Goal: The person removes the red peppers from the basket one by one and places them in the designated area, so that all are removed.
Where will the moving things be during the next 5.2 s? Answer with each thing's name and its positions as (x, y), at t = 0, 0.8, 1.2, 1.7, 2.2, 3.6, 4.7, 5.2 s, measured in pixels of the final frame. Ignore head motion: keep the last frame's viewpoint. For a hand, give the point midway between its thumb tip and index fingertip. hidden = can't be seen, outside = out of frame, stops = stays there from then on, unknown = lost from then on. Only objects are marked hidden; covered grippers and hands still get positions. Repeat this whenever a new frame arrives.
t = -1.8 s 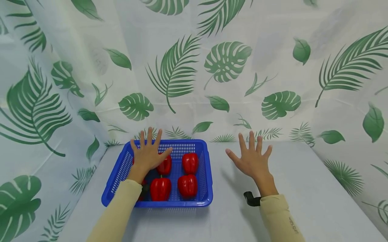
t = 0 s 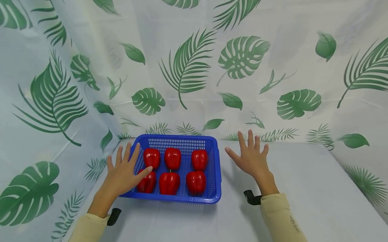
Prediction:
red bell pepper: (200, 159) (200, 159) (200, 159) (200, 159) (200, 159) (196, 160) (193, 160) (191, 157)
left hand: (151, 156) (145, 171) stops

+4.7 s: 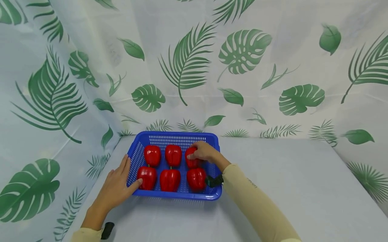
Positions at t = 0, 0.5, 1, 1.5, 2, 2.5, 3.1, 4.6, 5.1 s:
red bell pepper: (193, 157) (192, 154) (196, 149) (204, 146) (219, 142) (232, 144) (237, 151) (237, 159) (235, 161)
right hand: (195, 153) (194, 149) (198, 144) (206, 139) (220, 136) (234, 138) (240, 145) (240, 152) (245, 142)

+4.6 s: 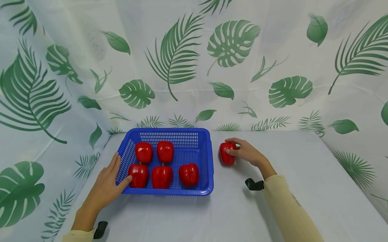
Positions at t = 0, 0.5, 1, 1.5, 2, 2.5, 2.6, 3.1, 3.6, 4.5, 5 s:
right hand: (232, 146) (236, 136) (236, 129) (229, 127) (219, 129) (208, 137) (206, 138) (198, 145) (192, 162) (189, 173) (187, 173)

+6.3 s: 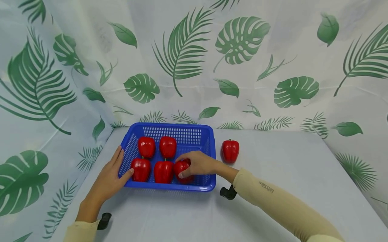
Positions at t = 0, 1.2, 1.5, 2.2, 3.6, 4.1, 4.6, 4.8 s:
red bell pepper: (184, 171) (190, 163) (193, 160) (210, 156) (232, 166) (233, 174) (233, 179) (233, 179)
right hand: (184, 169) (192, 159) (195, 156) (211, 153) (235, 161) (236, 170) (235, 174) (235, 175)

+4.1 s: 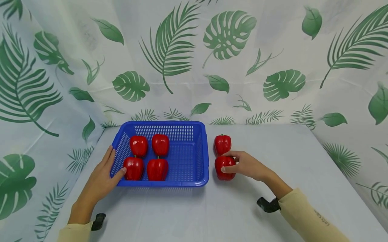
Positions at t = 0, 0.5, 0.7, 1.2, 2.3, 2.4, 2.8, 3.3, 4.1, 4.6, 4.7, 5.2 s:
right hand: (228, 164) (228, 168) (228, 168) (229, 168) (234, 139) (233, 137) (228, 131) (217, 127) (205, 126) (195, 124) (193, 123) (183, 122)

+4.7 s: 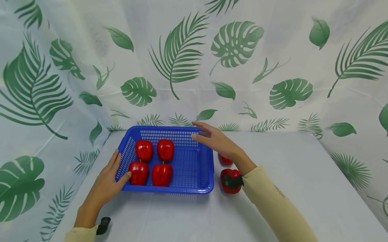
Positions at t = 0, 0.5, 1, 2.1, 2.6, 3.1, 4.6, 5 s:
right hand: (199, 130) (189, 128) (179, 129) (171, 141) (170, 145) (170, 147) (176, 145) (179, 141)

